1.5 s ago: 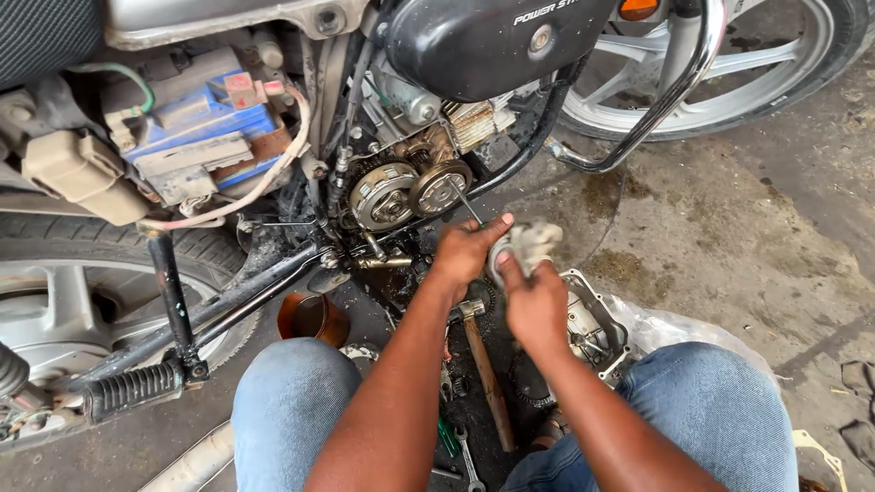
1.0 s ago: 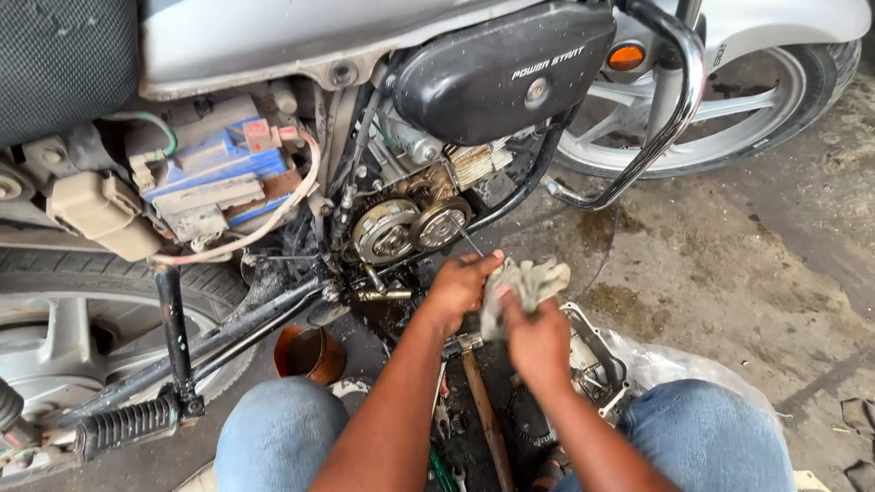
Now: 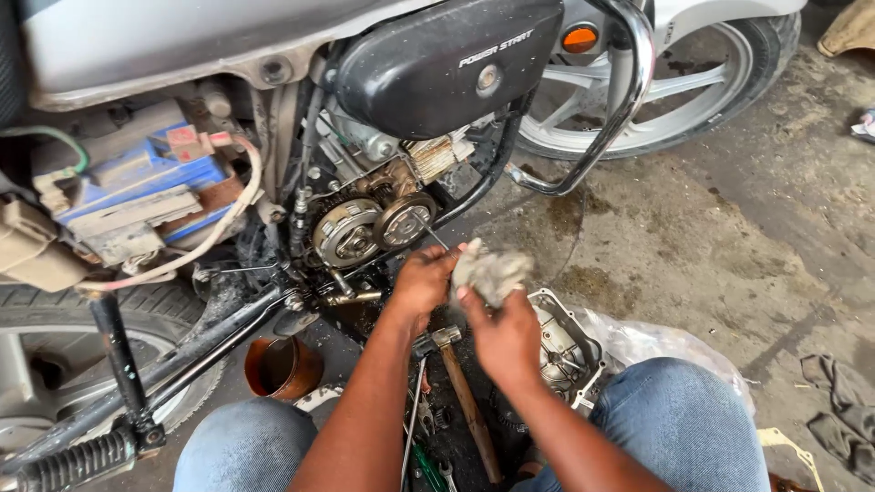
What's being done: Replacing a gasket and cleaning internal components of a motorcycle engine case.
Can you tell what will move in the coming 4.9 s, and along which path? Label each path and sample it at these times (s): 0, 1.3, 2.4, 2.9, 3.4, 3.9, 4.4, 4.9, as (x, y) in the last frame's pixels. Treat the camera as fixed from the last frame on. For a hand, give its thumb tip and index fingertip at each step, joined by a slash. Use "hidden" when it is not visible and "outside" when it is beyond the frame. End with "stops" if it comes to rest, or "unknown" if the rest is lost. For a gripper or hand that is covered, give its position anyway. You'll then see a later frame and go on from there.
green-handled screwdriver: (447, 249) (444, 248) (459, 275) (458, 274) (448, 273) (437, 269) (435, 262) (441, 272)
dirty light grey rag: (491, 272) (470, 279) (493, 303) (492, 307) (477, 310) (466, 304) (453, 305) (507, 332)
left hand: (463, 247)/(467, 260) (418, 274)/(424, 266) (424, 249)/(427, 238) (422, 250)/(427, 236) (419, 248)/(433, 241) (407, 245)/(424, 240) (442, 265)/(454, 269) (439, 252)/(447, 261)
right hand: (480, 284)/(478, 302) (470, 280)/(480, 290) (492, 326)/(522, 328) (487, 320)/(512, 330) (470, 320)/(479, 327) (458, 313)/(467, 308) (471, 290)/(452, 306) (521, 333)/(524, 316)

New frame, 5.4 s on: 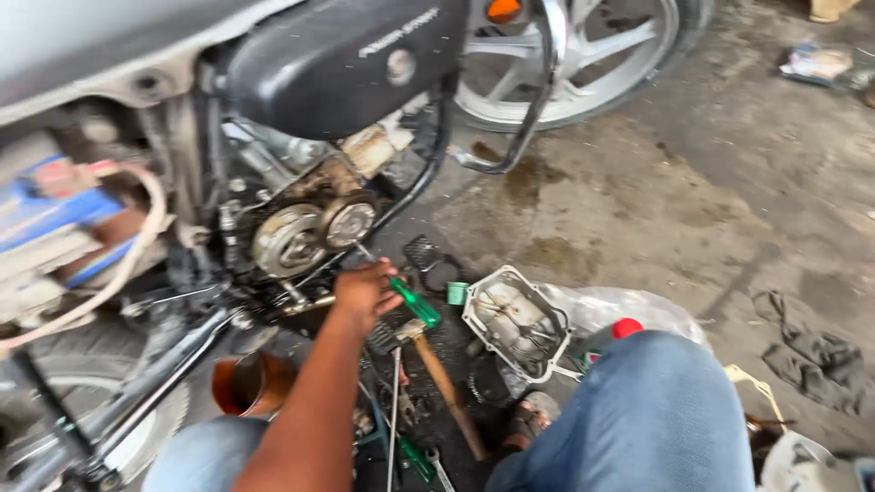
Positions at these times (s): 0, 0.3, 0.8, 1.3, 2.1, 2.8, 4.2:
left hand: (381, 265)/(385, 265) (386, 261)/(391, 273) (395, 273)/(396, 279) (396, 278)/(390, 278) (400, 282)/(393, 278) (394, 275)/(376, 269) (390, 285)/(395, 287)
right hand: (415, 408)/(416, 380) (418, 368)/(429, 356) (431, 308)/(415, 331) (409, 311)/(417, 312) (422, 309)/(423, 321) (414, 299)/(419, 296) (403, 299)/(412, 302)

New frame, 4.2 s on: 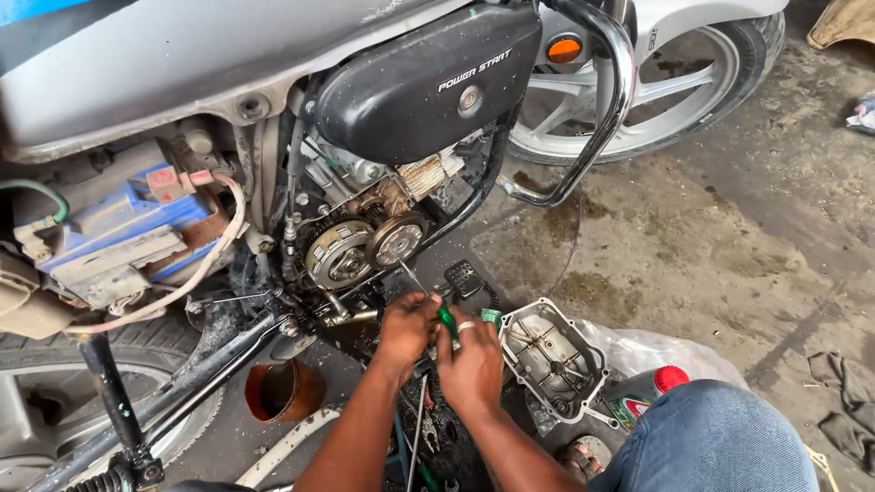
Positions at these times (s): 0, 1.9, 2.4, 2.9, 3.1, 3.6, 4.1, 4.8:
green-handled screwdriver: (435, 303) hidden hidden (388, 336) (426, 311) (459, 311) (408, 318) (485, 290)
small metal screw: hidden hidden hidden hidden hidden (497, 301) (465, 275) (437, 253)
right hand: (447, 314)/(454, 317) (718, 329)/(714, 326) (710, 312)/(711, 315) (686, 293)/(689, 293) (670, 252)/(661, 246) (493, 312)/(485, 302) (440, 351)/(443, 316) (503, 319)/(508, 304)

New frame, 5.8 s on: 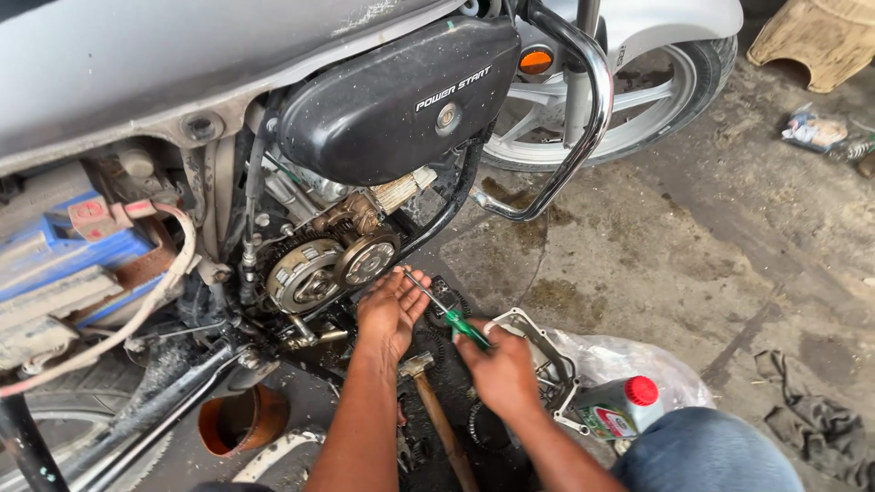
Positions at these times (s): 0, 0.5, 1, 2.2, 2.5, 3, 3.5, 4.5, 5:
green-handled screwdriver: (448, 313) (429, 307) (443, 308) (438, 294) (439, 297) (438, 302) (440, 298) (417, 308) (416, 309)
small metal screw: (406, 272) (390, 263) (398, 258) (390, 252) (389, 249) (393, 257) (397, 251) (372, 273) (377, 271)
left hand: (402, 269)/(410, 271) (385, 264)/(394, 265) (433, 285)/(439, 289) (451, 289)/(449, 284) (448, 288)/(447, 281) (443, 297)/(438, 289) (447, 281)/(440, 290) (337, 280)/(344, 295) (338, 252)/(346, 273)
right hand: (458, 343)/(460, 332) (439, 335)/(447, 323) (463, 301)/(442, 323) (475, 323)/(470, 329) (471, 322)/(468, 327) (474, 324)/(461, 339) (465, 328)/(473, 317) (419, 309)/(436, 330) (409, 313)/(436, 336)

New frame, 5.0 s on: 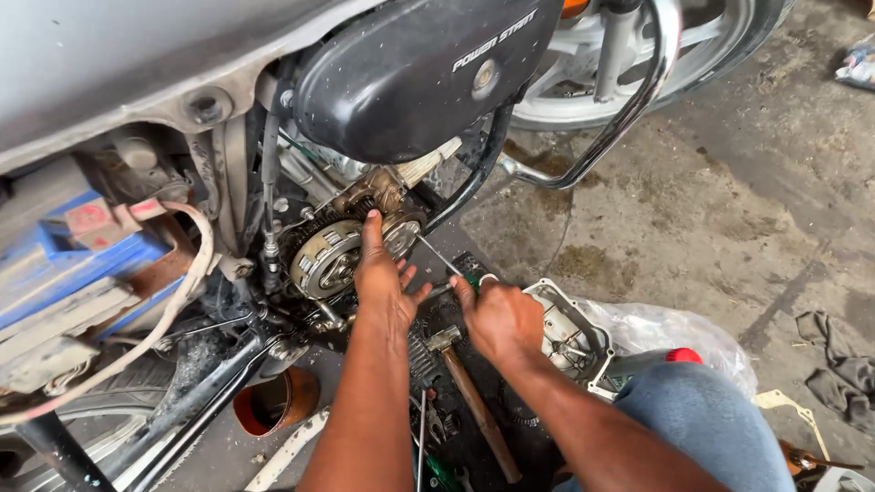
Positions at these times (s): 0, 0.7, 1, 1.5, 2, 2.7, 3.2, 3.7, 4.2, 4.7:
green-handled screwdriver: (459, 275) (457, 279) (453, 282) (460, 282) (457, 275) (461, 272) (463, 263) (464, 271) (432, 304) (432, 303)
left hand: (373, 212)/(379, 235) (450, 237)/(456, 244) (442, 244)/(441, 233) (439, 248)/(432, 231) (432, 250)/(425, 236) (369, 217)/(387, 241) (377, 222)/(391, 253) (376, 241)/(398, 261) (411, 277)/(408, 265) (410, 278)/(397, 261)
right hand: (453, 279)/(482, 304) (463, 301)/(489, 307) (470, 307)/(490, 316) (466, 310)/(481, 302) (470, 305)/(482, 284) (468, 274)/(498, 301) (458, 280)/(492, 301) (459, 289)/(487, 312) (436, 329)/(454, 326) (435, 331)/(454, 323)

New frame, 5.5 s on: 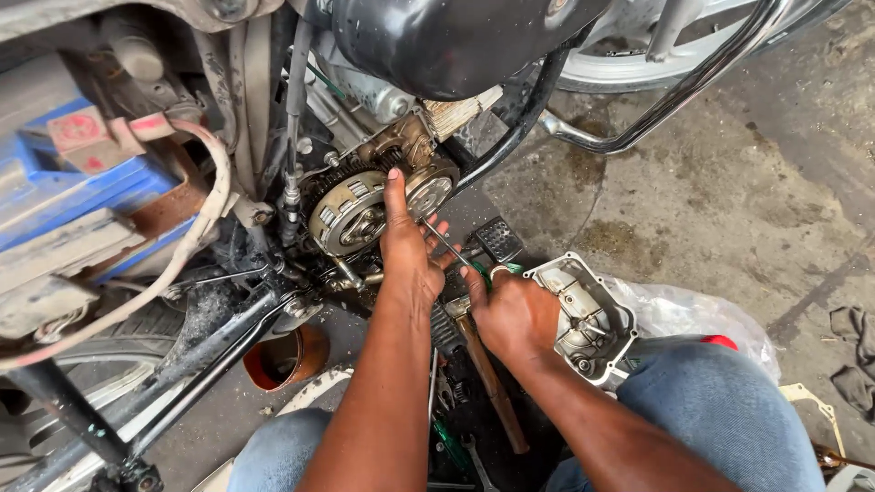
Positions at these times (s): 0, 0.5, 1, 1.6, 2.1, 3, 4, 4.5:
green-handled screwdriver: (466, 265) (468, 259) (453, 267) (463, 265) (466, 264) (452, 280) outside outside
left hand: (393, 172)/(423, 193) (424, 192)/(442, 215) (444, 220)/(433, 202) (436, 224)/(430, 209) (396, 164)/(431, 202) (385, 196)/(414, 213) outside outside
right hand: (464, 268)/(495, 290) (457, 273)/(482, 303) (458, 292)/(481, 304) (468, 289)/(488, 280) (457, 268)/(485, 294) (461, 279)/(471, 305) outside outside

